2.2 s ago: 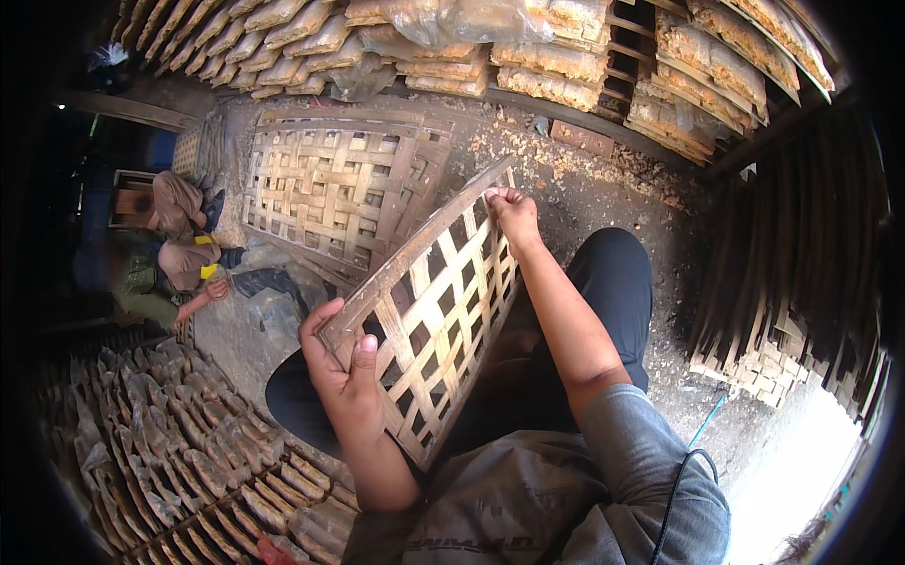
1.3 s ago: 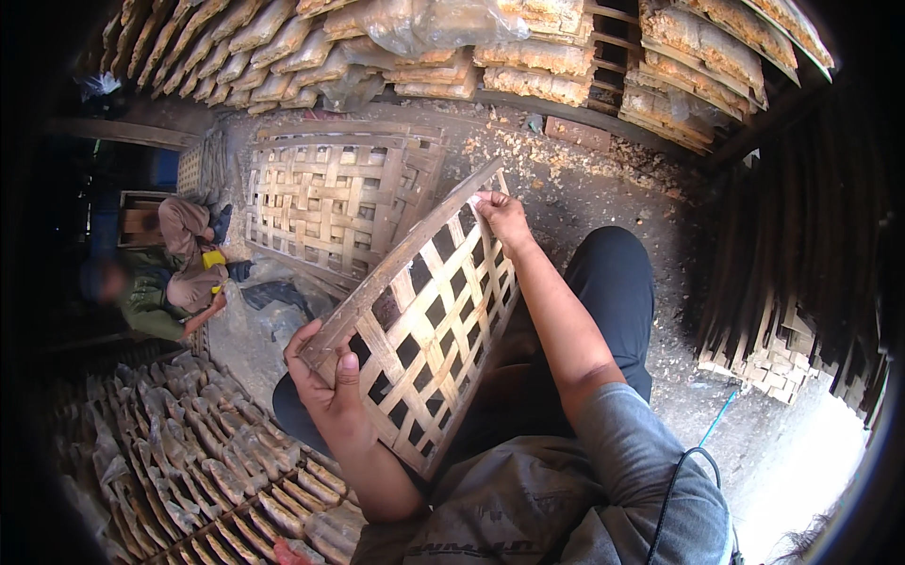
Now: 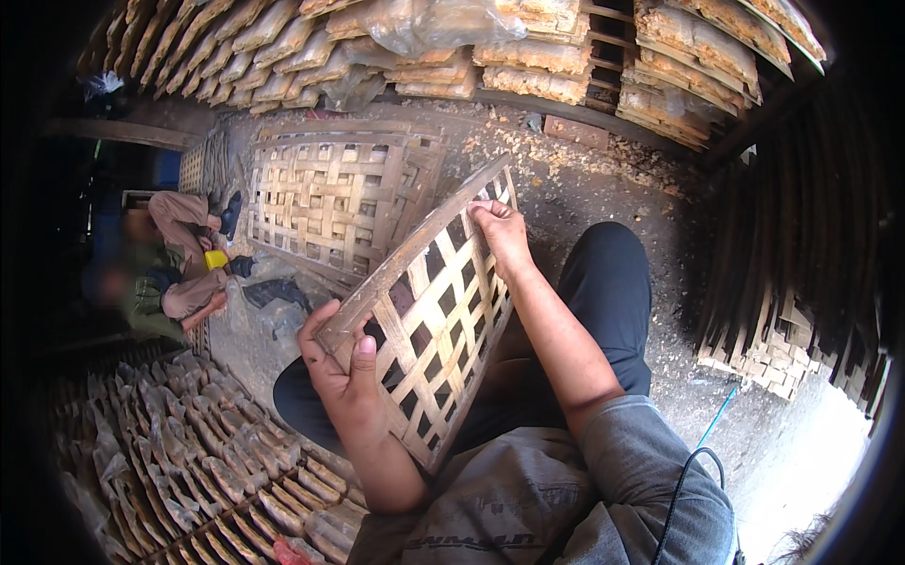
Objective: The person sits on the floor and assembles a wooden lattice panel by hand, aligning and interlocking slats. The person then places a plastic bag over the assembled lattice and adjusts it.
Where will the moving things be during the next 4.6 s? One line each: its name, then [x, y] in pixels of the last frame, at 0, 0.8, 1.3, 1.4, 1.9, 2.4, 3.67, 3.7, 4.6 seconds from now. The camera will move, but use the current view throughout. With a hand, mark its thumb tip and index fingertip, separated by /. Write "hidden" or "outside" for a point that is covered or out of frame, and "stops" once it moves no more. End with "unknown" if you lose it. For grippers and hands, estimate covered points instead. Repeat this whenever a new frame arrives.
left hand: [368, 335]/[329, 304] [365, 336]/[328, 307] [360, 322]/[326, 292] [362, 322]/[327, 291] [362, 312]/[326, 281] [375, 311]/[342, 278] [366, 309]/[335, 279] [366, 306]/[334, 276] [389, 303]/[356, 265]
right hand: [472, 209]/[466, 208] [495, 199]/[488, 208] [464, 216]/[464, 206] [460, 220]/[459, 208] [453, 226]/[448, 217] [467, 216]/[463, 232] [488, 208]/[479, 214] [497, 205]/[489, 210] [450, 242]/[444, 231]

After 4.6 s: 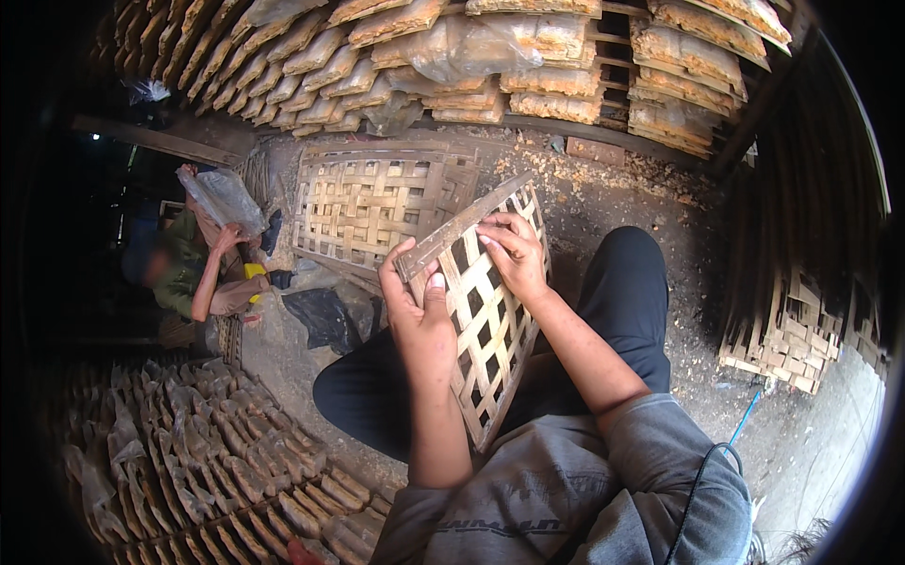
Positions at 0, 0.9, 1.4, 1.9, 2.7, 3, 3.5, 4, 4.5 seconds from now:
woven bamboo lattice panel: [484, 299] [486, 301] [486, 302] [456, 290] [461, 295] [461, 297] [465, 295] stops
left hand: [436, 275]/[411, 241] [445, 278]/[418, 242] [443, 278]/[414, 241] [367, 273]/[345, 250] [379, 247]/[358, 226] stops
right hand: [486, 239]/[480, 229] [486, 228]/[484, 228] [471, 235]/[491, 205] [539, 298]/[537, 305] [536, 310]/[533, 306] [538, 311]/[534, 308] [541, 302]/[535, 296] [538, 303]/[538, 302] [538, 306]/[539, 306]

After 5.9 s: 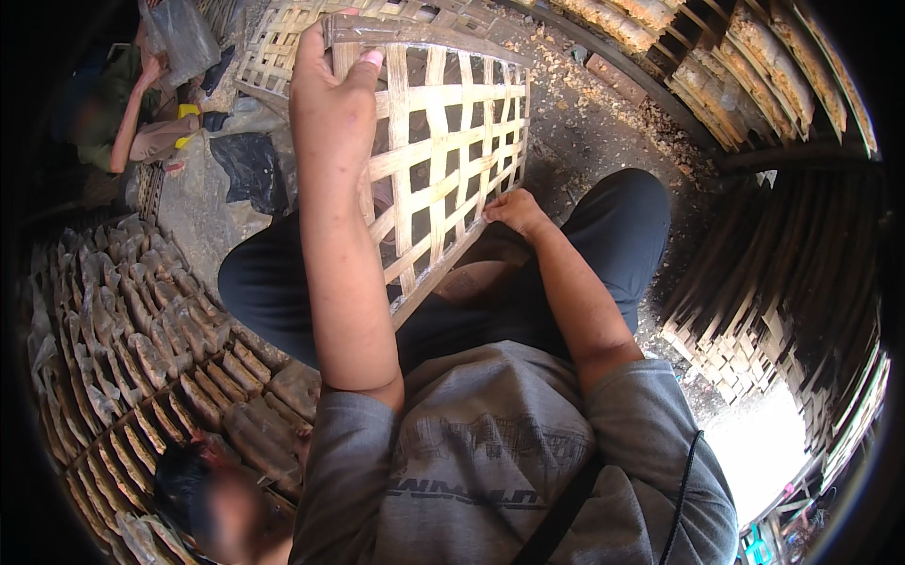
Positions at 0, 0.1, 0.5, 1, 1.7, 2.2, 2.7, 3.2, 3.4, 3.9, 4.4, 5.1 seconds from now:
woven bamboo lattice panel: [441, 155] [441, 156] [439, 158] [437, 156] [440, 159] [448, 161] [444, 158] [443, 154] [437, 133] [525, 163] [492, 193] [489, 83]
right hand: [485, 216]/[485, 214] [487, 212]/[488, 211] [523, 195]/[524, 195] [480, 221]/[485, 216] [514, 198]/[514, 187] [521, 197]/[516, 190] [517, 193]/[518, 192] [513, 192]/[508, 189] [521, 183]/[519, 186] [598, 124]/[582, 126] [613, 187]/[595, 183] [640, 111]/[640, 74]

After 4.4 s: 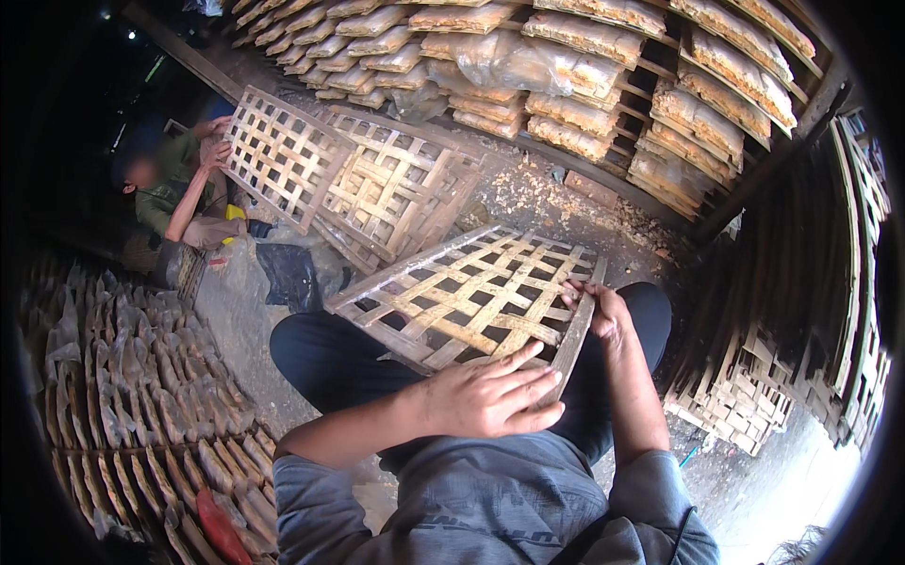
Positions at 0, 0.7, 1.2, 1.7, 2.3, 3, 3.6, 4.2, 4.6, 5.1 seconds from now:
woven bamboo lattice panel: [481, 294] [468, 210] [416, 188] [435, 225] [468, 244] [488, 235] [486, 229] [479, 225] stops
left hand: [535, 414]/[559, 404] [506, 405]/[530, 396] [406, 292]/[369, 269] [315, 252]/[299, 241] [394, 265]/[382, 253] [402, 271]/[388, 257] [399, 267]/[383, 255] [397, 264]/[379, 252] stops
right hand: [589, 282]/[574, 282] [569, 208]/[571, 180] [512, 196]/[498, 161] [537, 210]/[524, 197] [546, 234]/[563, 218] [452, 294]/[448, 291] [449, 291]/[443, 289] [445, 284]/[435, 281] [439, 286]/[440, 281] [432, 282]/[430, 283]

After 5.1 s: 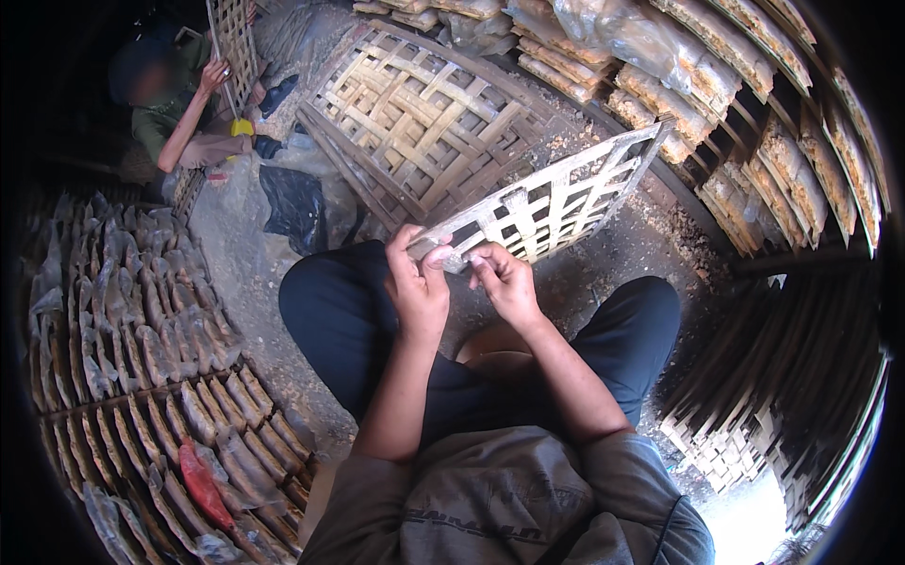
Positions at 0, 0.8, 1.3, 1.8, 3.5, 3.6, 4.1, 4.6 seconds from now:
left hand: [436, 245]/[415, 226] [432, 239]/[411, 219] [432, 241]/[412, 222] [434, 242]/[413, 222] [427, 246]/[406, 226] [428, 243]/[405, 221] [424, 233]/[397, 211] [427, 230]/[404, 209]
right hand: [473, 263]/[470, 262] [471, 261]/[459, 253] [474, 262]/[461, 254] [476, 266]/[465, 255] [461, 256]/[448, 247] [493, 266]/[480, 256] [487, 274]/[479, 271] [478, 267]/[468, 261]

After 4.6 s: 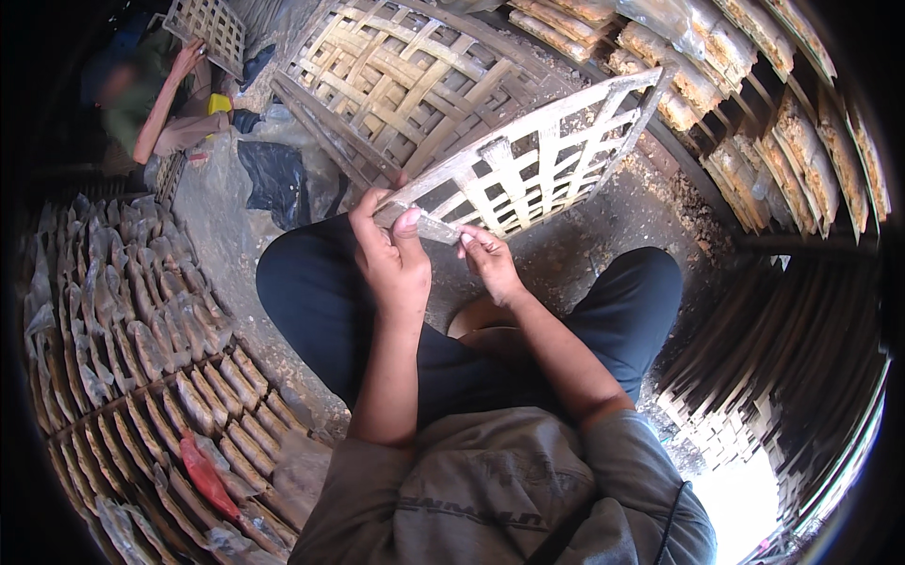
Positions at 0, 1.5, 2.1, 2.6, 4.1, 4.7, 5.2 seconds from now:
woven bamboo lattice panel: [537, 169] [535, 165] [531, 166] [534, 166] [532, 161] [521, 160] [529, 163]
left hand: [407, 206]/[381, 185] [404, 204]/[379, 183] [404, 200]/[377, 179] [406, 201]/[380, 180] [392, 194]/[367, 175] [390, 185]/[365, 168] [400, 189]/[374, 170]
right hand: [468, 237]/[458, 231] [473, 242]/[466, 227] [488, 250]/[480, 244] [489, 249]/[482, 243] [495, 261]/[487, 247] [491, 264]/[486, 251] [489, 248]/[484, 245]

